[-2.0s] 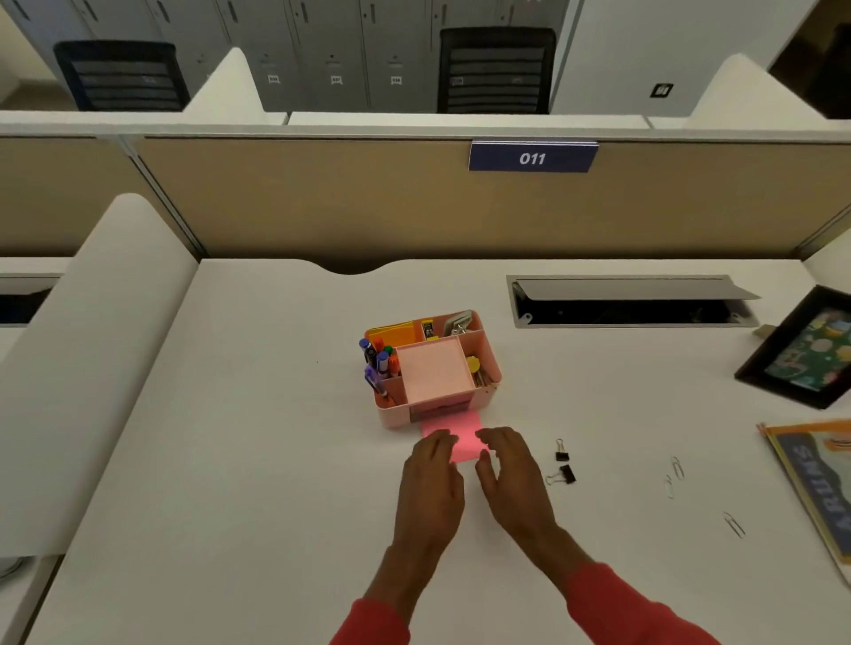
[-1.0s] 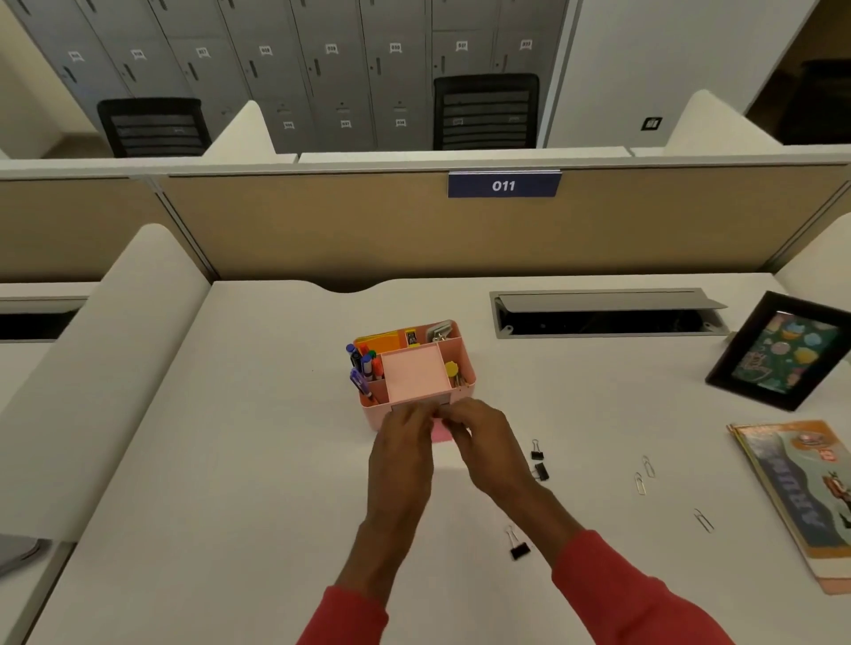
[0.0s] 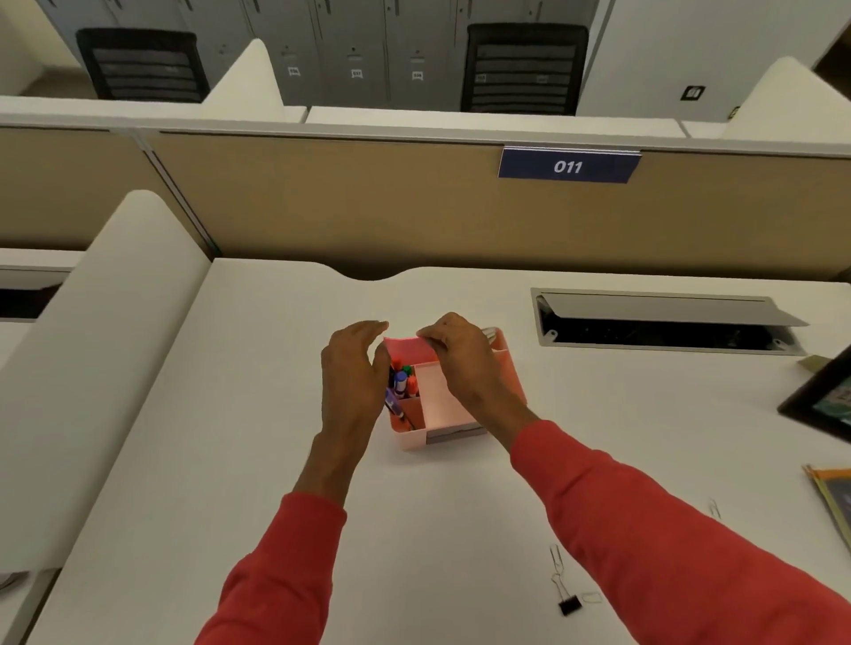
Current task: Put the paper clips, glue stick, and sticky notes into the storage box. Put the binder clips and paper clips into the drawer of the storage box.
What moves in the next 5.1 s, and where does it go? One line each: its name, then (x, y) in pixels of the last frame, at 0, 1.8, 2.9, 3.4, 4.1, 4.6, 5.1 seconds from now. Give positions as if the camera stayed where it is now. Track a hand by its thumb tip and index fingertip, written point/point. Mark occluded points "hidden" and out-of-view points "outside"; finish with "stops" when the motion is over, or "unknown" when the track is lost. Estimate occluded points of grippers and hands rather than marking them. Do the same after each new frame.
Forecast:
clear plastic drawer: (456, 438) (466, 431) (480, 472) (456, 469) stops
black binder clip: (592, 511) (592, 511) (592, 511) (592, 511) (598, 507) (521, 483) (451, 461)
left hand: (383, 344)/(378, 326) (453, 420)/(459, 415) (492, 437)/(500, 412) (565, 494)/(571, 460) (564, 530)/(560, 497) (444, 532)/(442, 504) (449, 524)/(447, 496)
right hand: (430, 336)/(422, 330) (452, 438)/(460, 432) (492, 504)/(509, 503) (612, 520)/(618, 508) (596, 512)/(604, 509) (468, 447)/(462, 461) (475, 453)/(471, 446)

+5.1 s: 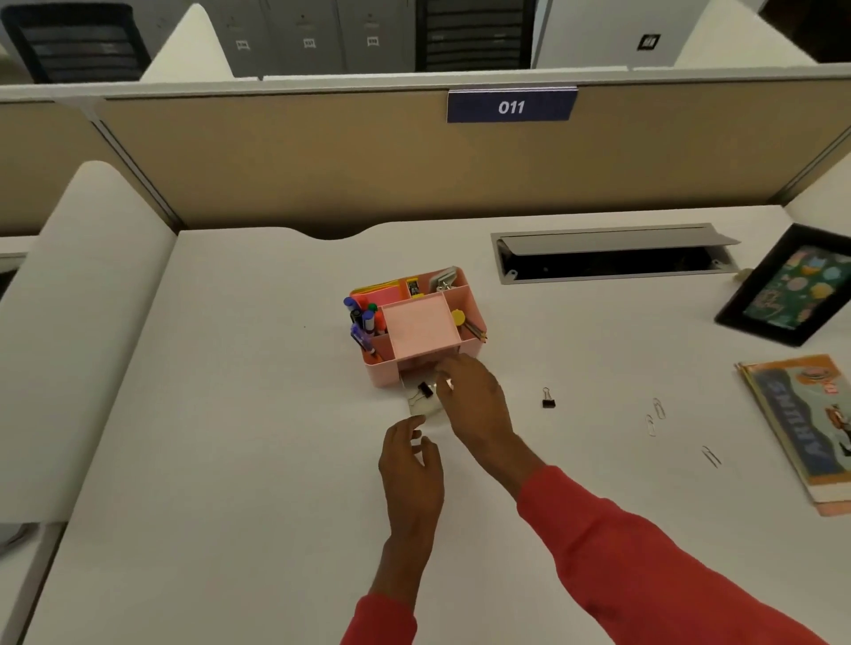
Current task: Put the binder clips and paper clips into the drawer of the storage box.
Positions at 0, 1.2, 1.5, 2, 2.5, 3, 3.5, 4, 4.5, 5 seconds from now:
clear plastic drawer: (427, 398) (427, 398) (427, 398) (427, 398) (427, 398) (427, 398) (427, 398) (427, 398) (436, 387) (438, 364)
small black binder clip: (548, 402) (436, 387) (438, 388) (442, 389) (442, 389) (442, 389) hidden hidden hidden hidden
black binder clip: (537, 495) (537, 495) (537, 495) (537, 495) (524, 495) (473, 424) (437, 392) hidden hidden hidden
left hand: (424, 439)/(421, 416) (470, 460)/(464, 443) (452, 461)/(452, 439) (476, 485)/(481, 462) (492, 504)/(499, 481) (473, 481)/(477, 458) (437, 456)/(440, 436) (415, 380)/(424, 326) (407, 363)/(417, 342) (419, 343)/(419, 324)
right hand: (443, 376)/(439, 371) (443, 381)/(441, 384) (444, 378)/(445, 378) (527, 484)/(531, 467) (537, 509)/(533, 496) (482, 433)/(479, 426) (444, 391)/(443, 390) (463, 417)/(460, 411) (445, 407)/(441, 400) (445, 386)/(438, 376)

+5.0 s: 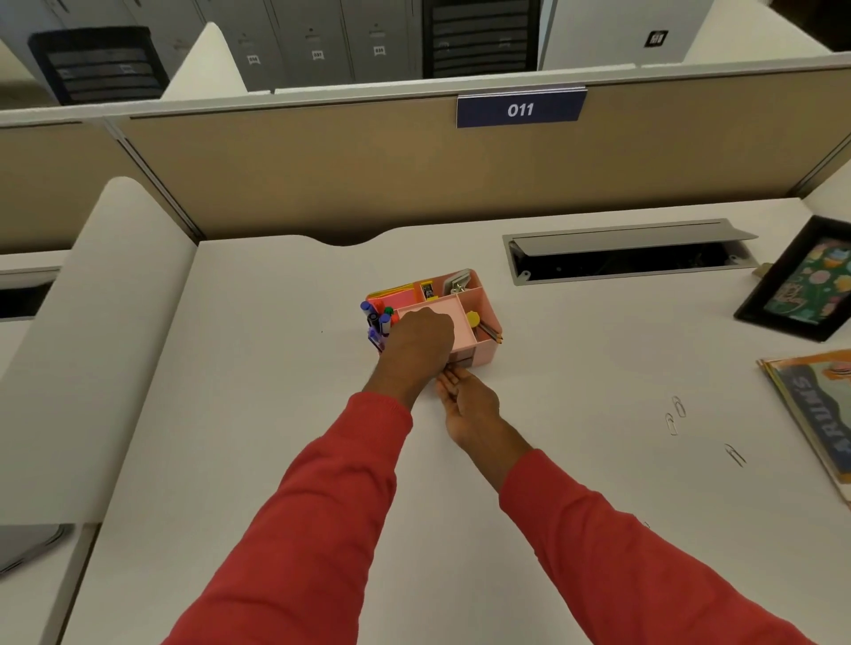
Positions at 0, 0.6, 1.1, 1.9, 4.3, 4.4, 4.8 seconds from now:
clear plastic drawer: (460, 355) (458, 358) (457, 369) (462, 383) (445, 386) stops
left hand: (435, 344)/(434, 326) (439, 351)/(435, 330) (438, 344)/(435, 327) (450, 358)/(448, 339) unknown
right hand: (461, 387)/(454, 377) (442, 355)/(437, 366) (442, 378)/(439, 391) (454, 399)/(449, 416) (446, 366)/(439, 370) (445, 363)/(440, 360) (494, 442)/(484, 436)

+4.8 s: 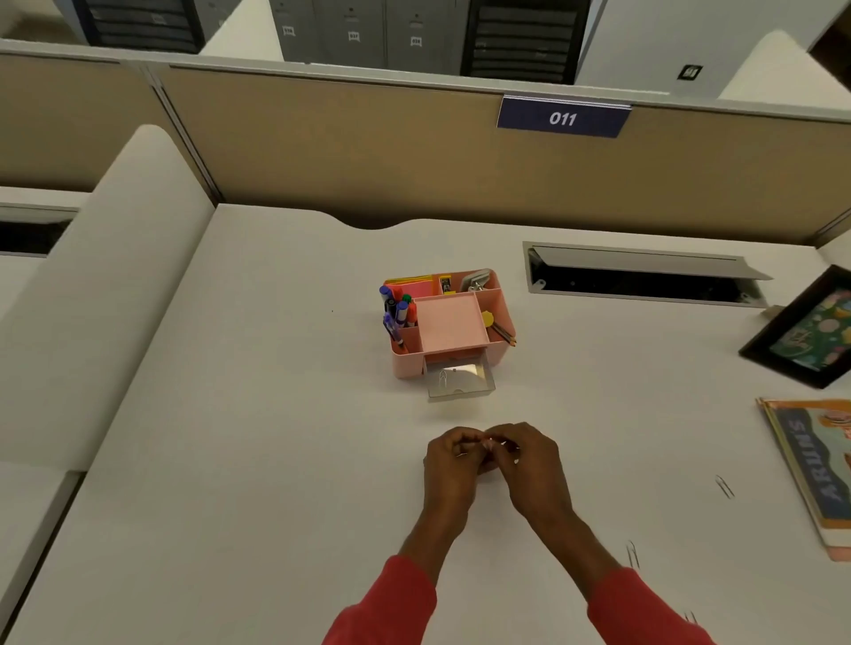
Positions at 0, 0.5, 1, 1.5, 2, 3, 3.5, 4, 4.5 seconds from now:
metal paper clip: (542, 470) (542, 470) (542, 470) (542, 470) (548, 474) (520, 469) (505, 466) (515, 422) hidden
left hand: (487, 444)/(492, 441) (466, 438)/(482, 439) (461, 443)/(479, 446) (530, 473)/(529, 449) (537, 474)/(543, 463) (505, 460)/(506, 479) (486, 467)/(502, 465) (504, 475)/(497, 460) (507, 489)/(496, 467)
right hand: (495, 443)/(486, 436) (471, 370)/(463, 361) (470, 366)/(464, 359) (583, 476)/(579, 464) (572, 519)/(562, 511) (464, 370)/(459, 371) (523, 445)/(519, 432) (523, 426)/(520, 422) (465, 366)/(459, 369)

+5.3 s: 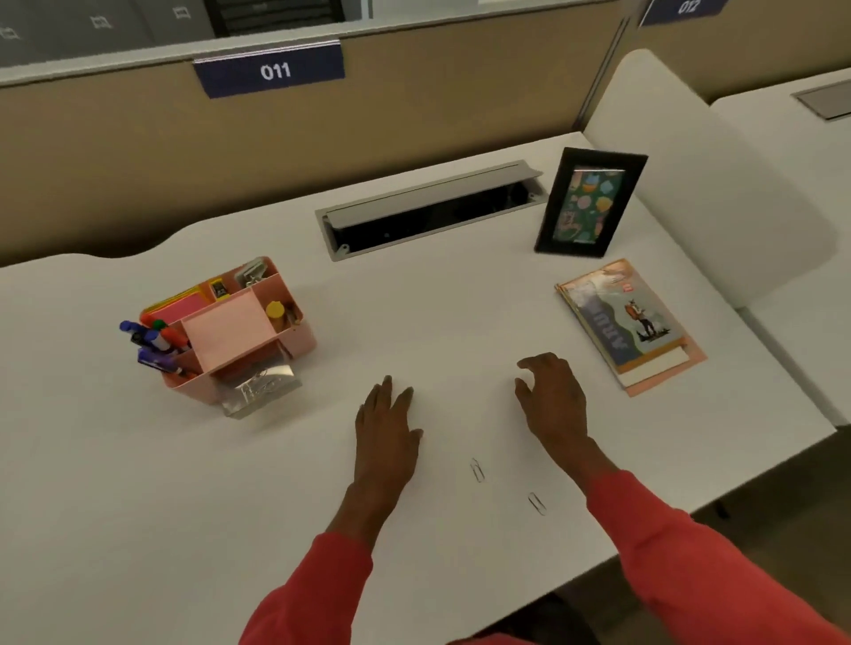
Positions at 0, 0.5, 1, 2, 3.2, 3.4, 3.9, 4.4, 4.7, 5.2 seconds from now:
metal paper clip: (541, 376) (541, 376) (352, 385) hidden hidden hidden hidden hidden hidden hidden
metal paper clip: (477, 469) (477, 469) hidden hidden (447, 444) (320, 397) hidden hidden hidden hidden
left hand: (417, 426)/(405, 384) (430, 432)/(422, 387) (390, 463)/(362, 406) (355, 484)/(326, 430) (407, 477)/(369, 412) (404, 476)/(369, 415) (373, 479)/(360, 439) (380, 475)/(371, 433) (412, 476)/(407, 435) (418, 477)/(410, 436)
right hand: (522, 387)/(524, 371) (546, 384)/(547, 379) (359, 384)/(353, 383) (358, 379)/(350, 371) (448, 449)/(439, 453) (331, 394)/(320, 396) (239, 384)/(247, 392) (444, 427)/(431, 421) (528, 499)/(537, 475) (536, 502)/(532, 493)

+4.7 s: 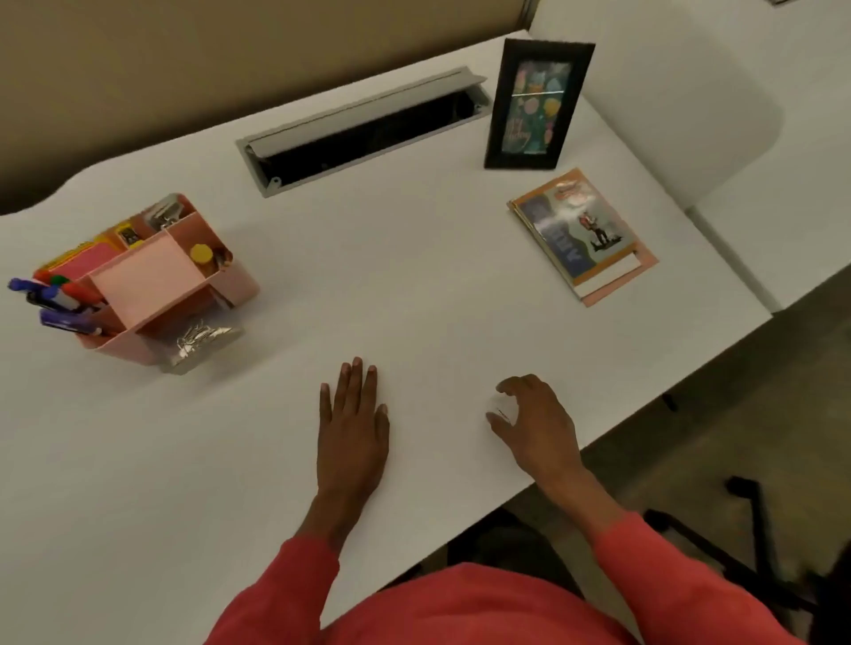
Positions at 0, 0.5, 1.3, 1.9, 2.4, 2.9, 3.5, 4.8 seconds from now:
pink storage box: (148, 282) (148, 282) (148, 282) (148, 282) (148, 282) (148, 282) (146, 279) (137, 165)
clear plastic drawer: (197, 338) (197, 338) (197, 338) (197, 338) (184, 312) (146, 310) stops
metal paper clip: (503, 416) (493, 410) (171, 330) hidden hidden hidden hidden hidden
left hand: (376, 409)/(366, 371) (381, 409)/(369, 371) (208, 414)/(167, 376) (164, 352)/(143, 279) (166, 345)/(156, 282) (140, 332)/(119, 293) (89, 341)/(83, 332) (60, 201)/(56, 204)
right hand: (491, 414)/(498, 391) (500, 417)/(495, 408) (182, 323)/(170, 330) (229, 366)/(232, 356) (201, 336)/(203, 329) (203, 316)/(206, 310) (234, 258)/(228, 252) (215, 158)/(215, 160)

